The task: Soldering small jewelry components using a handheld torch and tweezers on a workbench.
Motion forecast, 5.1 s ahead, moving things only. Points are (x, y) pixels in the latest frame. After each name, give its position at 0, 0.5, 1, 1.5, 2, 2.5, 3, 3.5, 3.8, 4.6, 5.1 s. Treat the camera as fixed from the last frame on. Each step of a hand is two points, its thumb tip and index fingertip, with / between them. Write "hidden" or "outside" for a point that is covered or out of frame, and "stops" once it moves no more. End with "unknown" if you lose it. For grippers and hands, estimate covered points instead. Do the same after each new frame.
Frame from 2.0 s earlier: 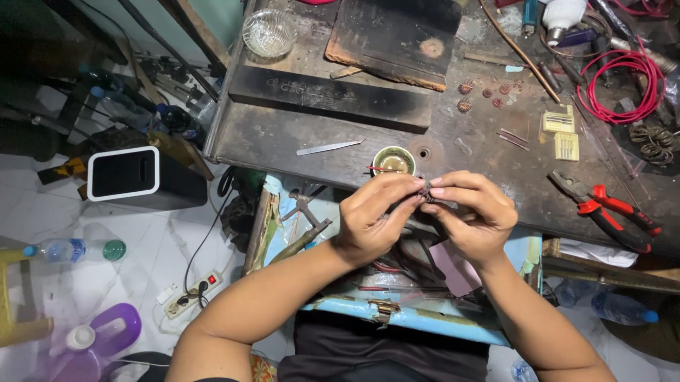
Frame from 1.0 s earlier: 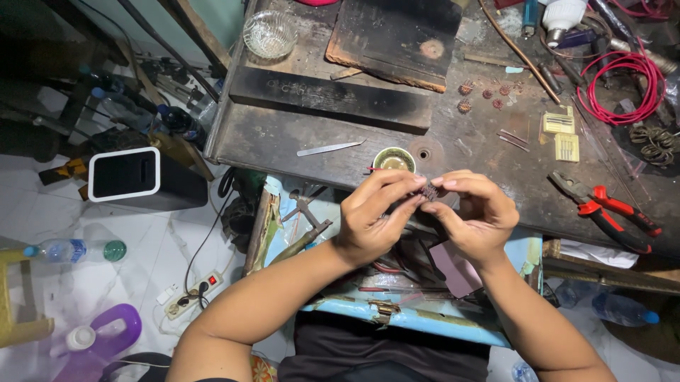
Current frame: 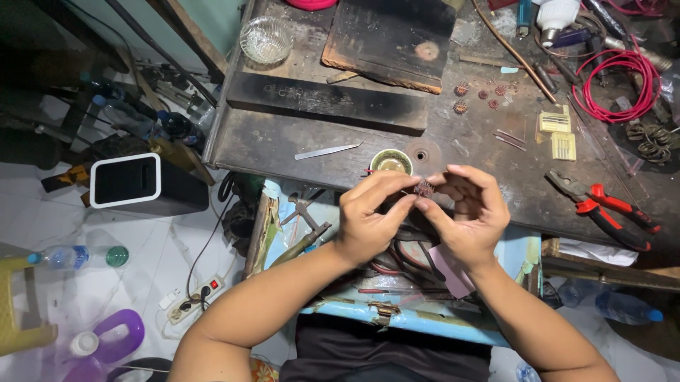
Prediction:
left hand: (416, 190)/(418, 179) (414, 191)/(416, 179) (414, 192)/(414, 182) (413, 194)/(411, 180) (412, 194)/(415, 184) (412, 192)/(420, 186) (415, 191)/(428, 190) stops
right hand: (418, 202)/(452, 166) (414, 206)/(448, 174) (417, 205)/(451, 183) (419, 206)/(451, 184) (421, 205)/(444, 186) (419, 208)/(441, 188) (414, 205)/(440, 195) (413, 206)/(437, 198) (416, 205)/(434, 206) (423, 201)/(428, 198) (424, 202)/(430, 199)

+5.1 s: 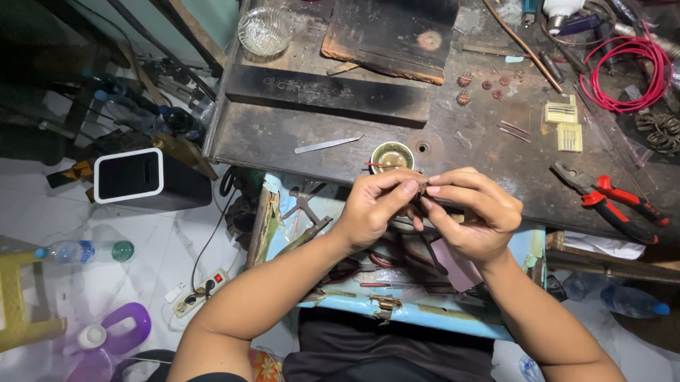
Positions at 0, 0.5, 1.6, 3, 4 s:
small copper filigree jewelry piece: (422, 188) (424, 189) (425, 185) (437, 169) (442, 154)
left hand: (414, 184)/(430, 184) (414, 183)/(429, 185) (417, 193)/(410, 178) (400, 199)/(390, 147) (371, 167)/(371, 167)
right hand: (425, 195)/(430, 192) (421, 200)/(446, 178) (430, 194)/(439, 181) (436, 180)/(470, 146) (446, 161)/(471, 135)

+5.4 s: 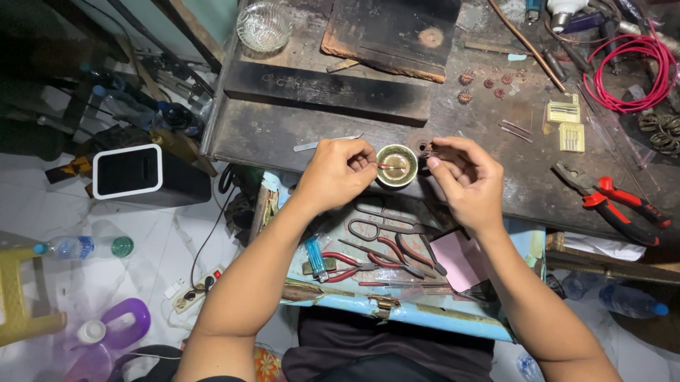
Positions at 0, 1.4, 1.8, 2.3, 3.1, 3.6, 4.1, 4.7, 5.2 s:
left hand: (374, 167)/(372, 168) (374, 169)/(373, 168) (373, 167)/(373, 167) (376, 157)/(378, 157) stops

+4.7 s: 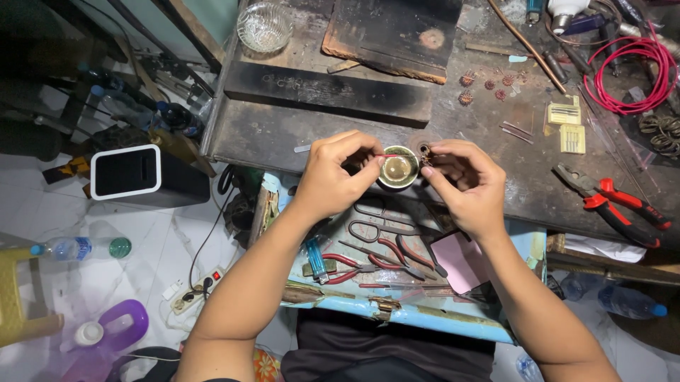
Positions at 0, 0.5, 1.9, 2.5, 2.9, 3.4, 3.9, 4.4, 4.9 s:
left hand: (380, 158)/(382, 157) (379, 160)/(383, 158) (380, 159)/(383, 157) (378, 156)/(381, 155) (372, 163)/(370, 164) (376, 167)/(372, 167) (376, 169)/(375, 170) (376, 170)/(375, 170) (377, 157)/(378, 156)

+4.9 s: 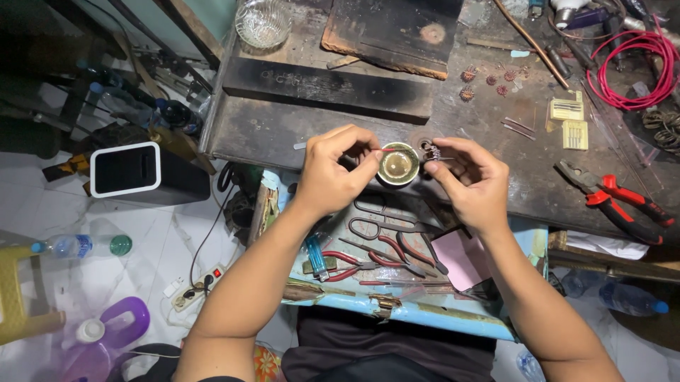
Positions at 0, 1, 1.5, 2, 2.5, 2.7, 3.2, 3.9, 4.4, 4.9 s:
left hand: (377, 153)/(378, 152) (381, 153)/(386, 154) (383, 154)/(385, 154) (383, 154)/(385, 155) (384, 155)/(387, 156) stops

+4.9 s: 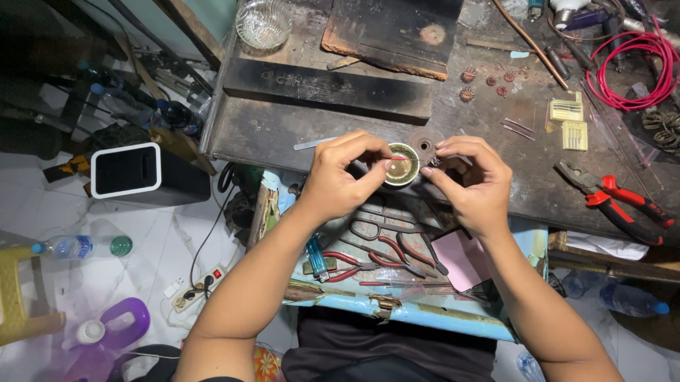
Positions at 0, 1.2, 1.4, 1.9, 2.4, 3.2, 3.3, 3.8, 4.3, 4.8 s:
small copper filigree jewelry piece: (433, 161) (437, 163) (437, 162) (431, 163) (429, 169) (430, 169) (429, 172) (426, 177) (420, 175) (412, 178)
left hand: (387, 160)/(390, 159) (371, 164)/(370, 164) (372, 164)/(371, 164) (400, 171)/(400, 139) (403, 176)/(408, 146) (414, 186)/(412, 149) (418, 190)/(412, 149) (415, 189)/(413, 152) (412, 182)/(421, 161) (408, 186)/(415, 170)
right hand: (424, 167)/(441, 153) (428, 169)/(444, 152) (430, 170)/(444, 152) (425, 175)/(436, 150) (430, 179)/(436, 150) (435, 174)/(435, 152) (429, 180)/(434, 157) (429, 188)/(443, 172) (415, 188)/(434, 151) (410, 193)/(426, 143)

